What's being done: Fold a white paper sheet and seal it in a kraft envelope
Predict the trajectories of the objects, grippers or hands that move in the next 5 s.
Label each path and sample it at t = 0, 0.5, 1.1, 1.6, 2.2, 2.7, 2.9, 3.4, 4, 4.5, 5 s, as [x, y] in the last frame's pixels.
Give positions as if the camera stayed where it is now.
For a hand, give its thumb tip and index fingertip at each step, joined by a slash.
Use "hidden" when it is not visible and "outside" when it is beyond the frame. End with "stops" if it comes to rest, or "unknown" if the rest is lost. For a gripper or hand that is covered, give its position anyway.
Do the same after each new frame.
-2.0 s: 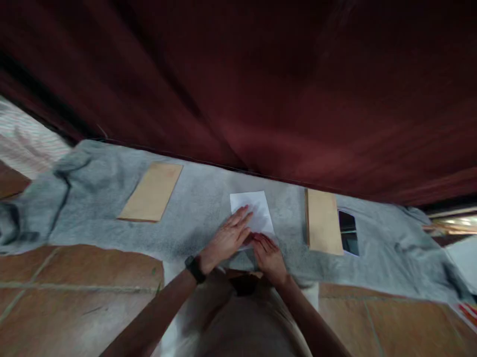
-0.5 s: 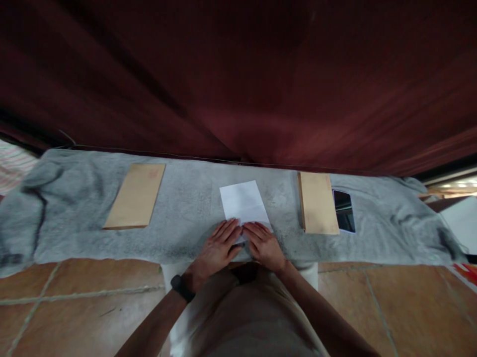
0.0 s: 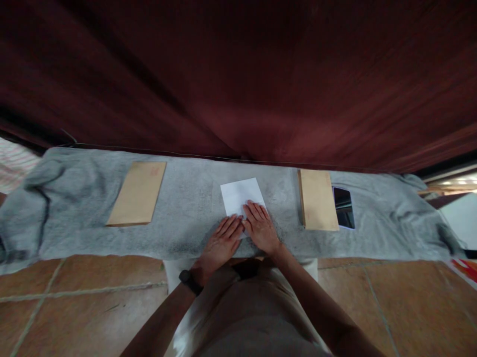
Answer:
left hand: [238, 238]/[245, 225] [239, 238]/[245, 225] [244, 239]/[254, 225] [229, 239]/[238, 229] [227, 225]/[227, 226] [231, 224]/[233, 218] [226, 233]/[240, 230] [230, 220]/[230, 223] [227, 208]/[227, 210] [227, 203]/[225, 204] [227, 196]/[225, 198]
right hand: [244, 222]/[242, 207] [261, 220]/[262, 205] [257, 236]/[253, 221] [267, 234]/[257, 226] [265, 222]/[263, 224] [264, 219]/[263, 220] [265, 232]/[256, 230] [263, 214]/[262, 218] [263, 208]/[264, 200] [263, 202]/[263, 194] [260, 195]/[262, 189]

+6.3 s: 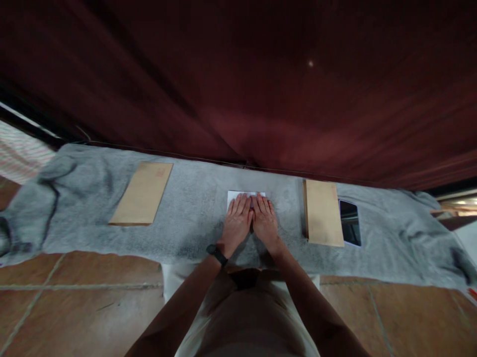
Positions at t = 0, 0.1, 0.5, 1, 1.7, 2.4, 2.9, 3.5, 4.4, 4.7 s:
white paper sheet: [247, 201] [246, 202] [247, 204] [247, 204] [247, 204] [247, 204] [247, 204] [246, 206] [248, 216] [246, 217]
left hand: [250, 212]/[250, 199] [250, 212]/[247, 199] [243, 211]/[238, 196] [237, 212]/[238, 197] [257, 211]/[256, 196] [243, 210]/[239, 194] [233, 207]/[234, 197] [236, 205]/[232, 196] [234, 208]/[241, 204] [236, 205]/[244, 203]
right hand: [254, 212]/[252, 198] [254, 212]/[253, 198] [259, 211]/[261, 197] [240, 209]/[240, 197] [255, 212]/[253, 197] [266, 212]/[269, 199] [249, 220]/[249, 206] [253, 219]/[249, 205] [246, 236]/[239, 241] [252, 221]/[248, 209]

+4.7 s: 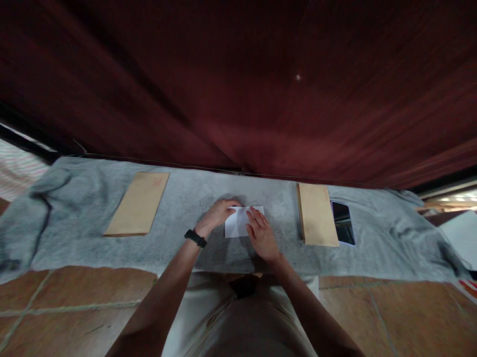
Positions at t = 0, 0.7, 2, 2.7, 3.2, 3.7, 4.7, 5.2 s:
left hand: [233, 211]/[241, 208] [248, 229]/[245, 213] [236, 226]/[233, 210] [233, 242]/[236, 229] [238, 249]/[240, 236] [237, 251]/[239, 235] [232, 225]/[230, 211] [232, 213]/[226, 201]
right hand: [249, 226]/[245, 214] [249, 229]/[246, 213] [253, 227]/[255, 212] [231, 233]/[227, 221] [234, 224]/[231, 212] [252, 219]/[251, 206] [261, 220]/[264, 206] [262, 220]/[265, 207]

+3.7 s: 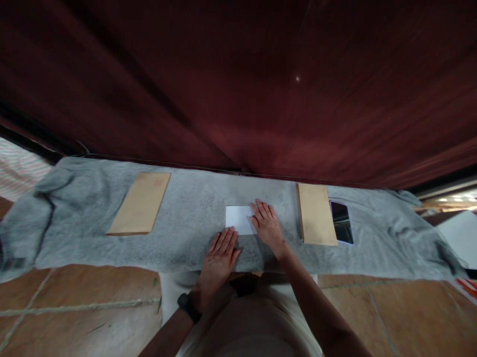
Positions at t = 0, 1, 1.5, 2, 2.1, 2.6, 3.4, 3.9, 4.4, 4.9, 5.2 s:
left hand: [238, 250]/[239, 234] [233, 224]/[231, 210] [233, 212]/[227, 200] [234, 214]/[232, 213] [233, 215]/[231, 213] [235, 220]/[235, 218] [226, 243]/[243, 236] [263, 229]/[261, 215] [245, 233]/[241, 217] [240, 235]/[235, 218] [234, 237]/[229, 220]
right hand: [252, 219]/[251, 206] [261, 220]/[264, 206] [262, 219]/[265, 206] [264, 218]/[265, 207] [266, 217]/[265, 208] [265, 221]/[264, 222] [267, 240]/[256, 229] [266, 239]/[255, 230] [260, 236]/[254, 224] [259, 227]/[260, 212] [259, 228]/[260, 212]

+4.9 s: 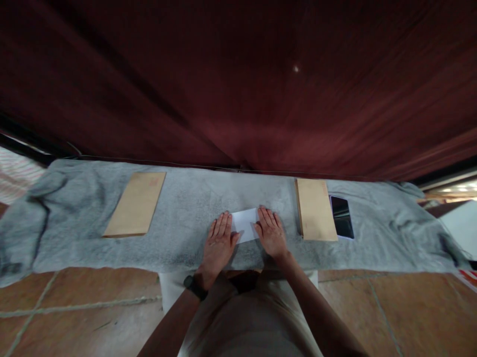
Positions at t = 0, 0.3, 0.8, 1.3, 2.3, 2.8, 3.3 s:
white paper sheet: [245, 225] [245, 225] [243, 227] [243, 226] [256, 224] [262, 219] [262, 220]
kraft envelope: [137, 203] [137, 203] [137, 203] [137, 203] [139, 203] [135, 208] [206, 224]
left hand: [238, 234]/[232, 216] [232, 236]/[226, 218] [230, 229]/[225, 215] [234, 231]/[232, 225] [138, 213]/[120, 214] [123, 223]/[123, 218] [223, 234]/[214, 228]
right hand: [257, 225]/[258, 210] [257, 225]/[258, 209] [256, 225]/[257, 210] [264, 226]/[259, 213] [267, 227]/[266, 222] [278, 221]/[284, 207] [238, 229]/[236, 222]

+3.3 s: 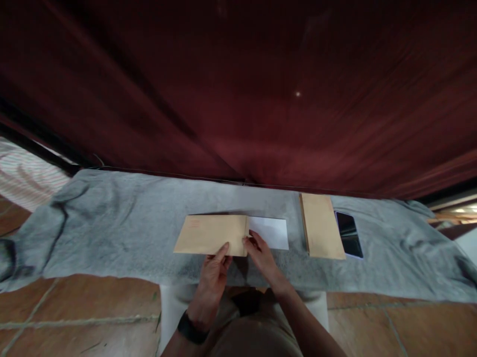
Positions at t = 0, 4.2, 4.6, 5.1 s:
kraft envelope: [212, 235] [225, 245] [219, 238] [212, 237]
left hand: [229, 246]/[220, 239] [228, 259]/[241, 232] [221, 253]/[225, 221] [214, 252]/[222, 220]

